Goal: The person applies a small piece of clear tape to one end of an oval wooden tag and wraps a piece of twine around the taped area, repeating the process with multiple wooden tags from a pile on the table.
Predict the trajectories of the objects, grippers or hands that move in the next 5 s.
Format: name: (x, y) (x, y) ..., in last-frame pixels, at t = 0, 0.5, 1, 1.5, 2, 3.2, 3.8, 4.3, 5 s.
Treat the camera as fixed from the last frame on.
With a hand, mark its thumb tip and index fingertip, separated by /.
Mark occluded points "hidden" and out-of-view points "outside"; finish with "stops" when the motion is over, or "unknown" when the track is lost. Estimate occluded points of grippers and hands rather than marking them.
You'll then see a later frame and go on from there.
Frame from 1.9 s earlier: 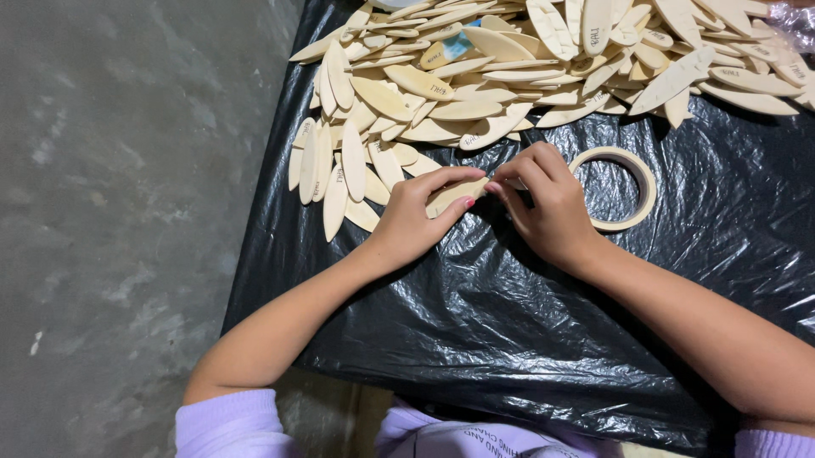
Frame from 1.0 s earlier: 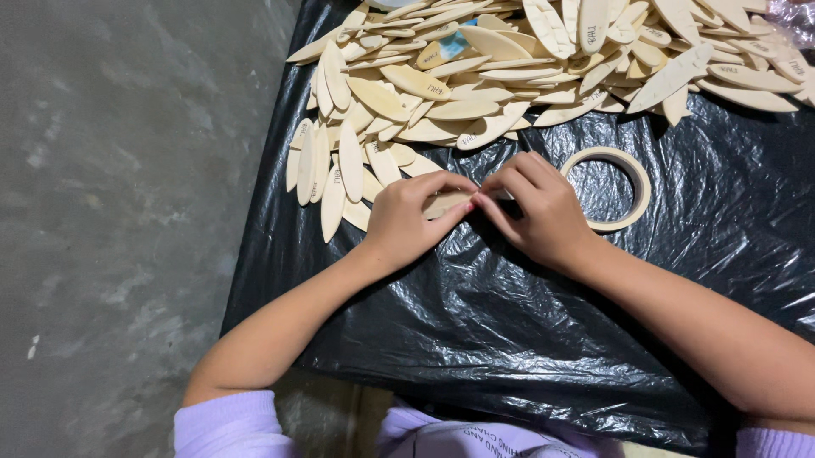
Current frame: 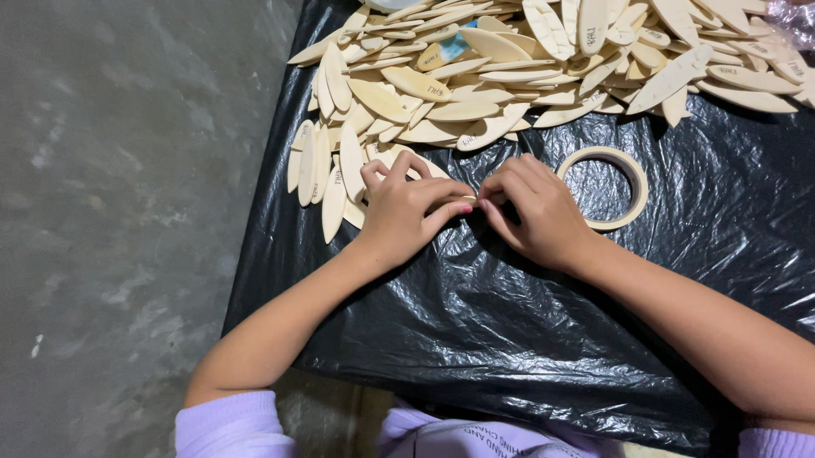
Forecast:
left hand: (466, 203)/(465, 192) (467, 196)/(478, 169) (466, 195)/(475, 179) (468, 196)/(476, 178) (468, 198)/(477, 181) (469, 201)/(474, 185) (471, 205)/(472, 192) (472, 206)/(473, 200) (479, 214)/(474, 202)
right hand: (480, 198)/(484, 193) (487, 188)/(484, 181) (489, 185)/(481, 178) (488, 183)/(482, 176) (488, 184)/(485, 177) (487, 191)/(484, 180) (486, 192)/(481, 188) (479, 202)/(483, 200) (487, 200)/(480, 196)

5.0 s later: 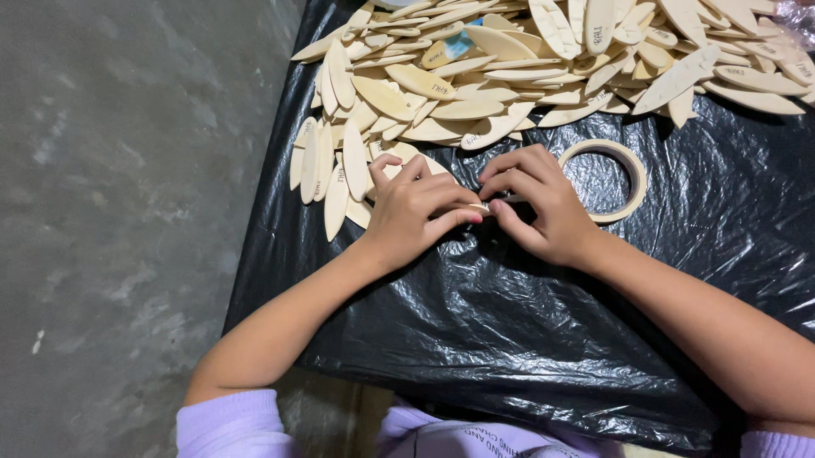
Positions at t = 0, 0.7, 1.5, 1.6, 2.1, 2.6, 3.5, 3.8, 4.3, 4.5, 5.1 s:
oval wooden tag: (458, 207) (453, 223) (448, 222) (447, 220) (426, 178) (439, 166) (451, 167) (451, 169) (472, 161) (452, 140) (461, 165)
roll of masking tape: (600, 181) (600, 181) (600, 181) (600, 181) (600, 181) (600, 181) (600, 181) (600, 181) (600, 181) (600, 181) (570, 209)
left hand: (483, 213)/(478, 201) (484, 228)/(469, 221) (482, 230)/(482, 223) (483, 225)/(483, 221) (446, 168)/(452, 157) (429, 156)/(405, 143) (429, 156)/(416, 149) (430, 157)/(419, 149) (450, 173)/(448, 174) (453, 169)/(462, 156) (467, 191)/(464, 185)
right hand: (492, 199)/(484, 195) (481, 226)/(489, 221) (488, 223)/(492, 218) (493, 229)/(500, 223) (488, 204)/(488, 195) (503, 181)/(519, 142) (494, 176)/(499, 169) (486, 185)/(498, 172) (520, 157)/(507, 142) (502, 179)/(498, 137) (534, 184)/(510, 172)

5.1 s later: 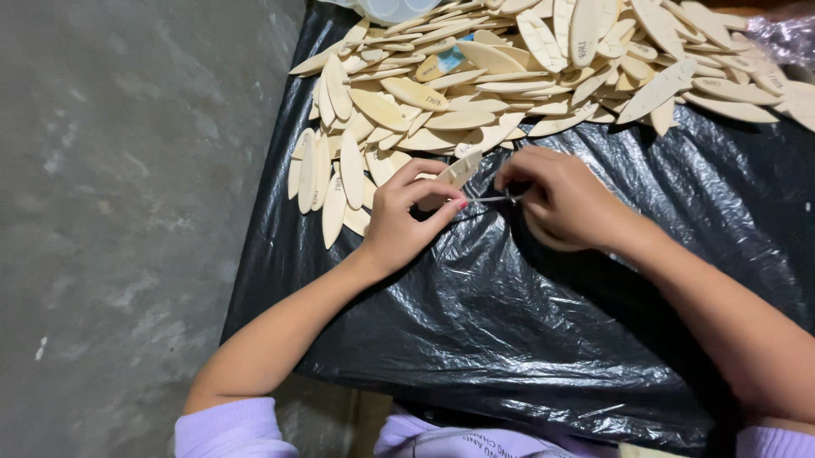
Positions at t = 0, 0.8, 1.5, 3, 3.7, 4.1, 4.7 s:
oval wooden tag: (456, 174) (485, 196) (464, 180) (490, 187) (502, 183) (500, 193) (499, 193)
roll of masking tape: (560, 214) (695, 187) (710, 187) stops
left hand: (462, 199)/(459, 193) (479, 220)/(480, 214) (464, 205)/(473, 200) (472, 188)/(496, 181) (478, 207)/(500, 182) (479, 209)/(501, 188) (485, 215)/(504, 187)
right hand: (526, 192)/(503, 181) (738, 182)/(735, 144) (509, 207)/(513, 189) (503, 197)/(512, 205) (507, 196)/(518, 205) (502, 203)/(514, 207) (500, 205)/(513, 210)

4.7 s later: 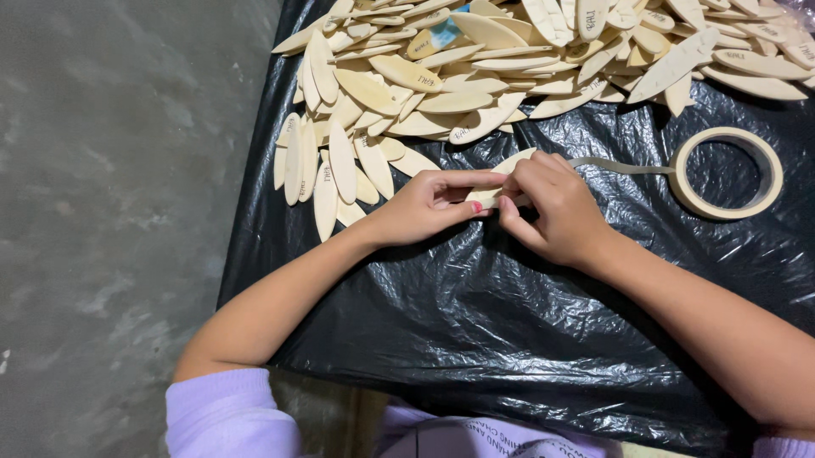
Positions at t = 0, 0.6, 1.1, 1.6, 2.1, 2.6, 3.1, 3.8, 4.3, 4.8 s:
oval wooden tag: (498, 182) (497, 182) (497, 182) (497, 182) (496, 182) (498, 183) (498, 179) (499, 178) (498, 178) (487, 159)
left hand: (482, 206)/(503, 175) (481, 207)/(502, 175) (479, 203)/(501, 177) (482, 210)/(502, 178) (480, 208)/(502, 177) (475, 208)/(502, 176) (473, 209)/(499, 175) (477, 207)/(503, 173) (477, 207)/(502, 174) (475, 190)/(491, 162)
right hand: (499, 195)/(513, 200) (497, 196)/(511, 201) (498, 196)/(510, 199) (497, 196)/(512, 201) (496, 197)/(510, 200) (497, 196)/(511, 201) (492, 191)/(513, 191) (493, 188)/(511, 189) (494, 188)/(511, 189) (504, 182)/(501, 166)

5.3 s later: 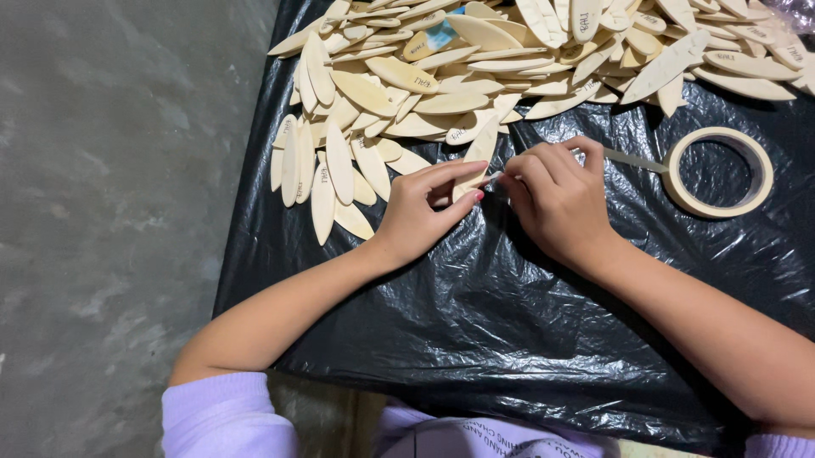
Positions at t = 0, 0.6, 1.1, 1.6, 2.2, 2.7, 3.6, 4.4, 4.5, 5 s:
oval wooden tag: (476, 159) (489, 171) (490, 171) (491, 173) (481, 188) (480, 189) (468, 195) (465, 186) (468, 188) (472, 189)
left hand: (476, 194)/(481, 162) (478, 194)/(488, 150) (479, 195)/(489, 150) (479, 196)/(489, 152) (486, 206)/(484, 171) (487, 206)/(483, 180) (472, 197)/(492, 172) (473, 186)/(483, 158) (475, 189)/(486, 161) (482, 195)/(492, 163)
right hand: (506, 171)/(512, 174) (508, 169)/(518, 170) (513, 165)/(520, 169) (514, 167)/(519, 168) (498, 183)/(505, 184) (497, 183)/(504, 187) (490, 192)/(489, 189) (501, 176)/(510, 174) (506, 173)/(511, 175) (509, 169)/(515, 172)

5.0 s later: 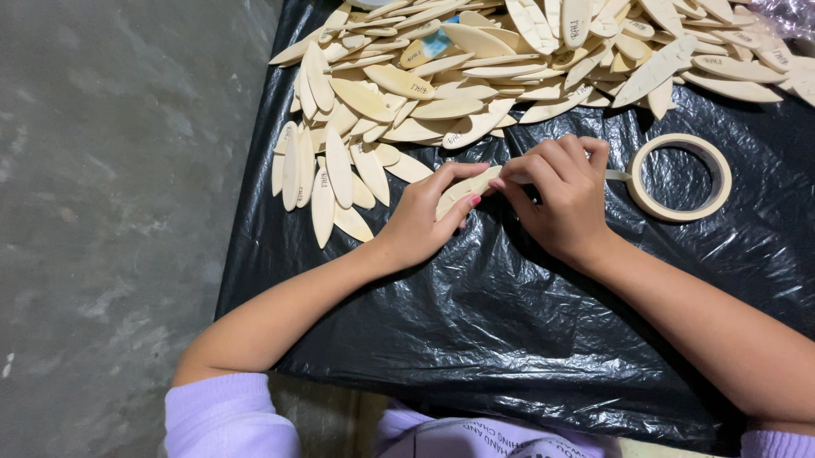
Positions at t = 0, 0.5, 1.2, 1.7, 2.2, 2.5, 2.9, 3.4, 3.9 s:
oval wooden tag: (467, 191) (468, 192) (460, 201) (458, 208) (459, 212) (457, 217) (457, 216) (457, 214) (467, 217)
left hand: (476, 196)/(486, 165) (476, 198)/(487, 166) (475, 198)/(482, 179) (475, 206)/(484, 196) (478, 204)/(482, 200) (478, 212)/(483, 208) (482, 214)/(486, 208) (481, 213)/(484, 206) (480, 223)/(493, 212)
right hand: (503, 171)/(508, 174) (502, 170)/(507, 173) (493, 188)/(499, 189) (485, 200)/(490, 197) (487, 201)/(487, 204) (486, 205)/(488, 213) (482, 209)/(489, 216) (481, 209)/(484, 210) (485, 226)/(500, 227)

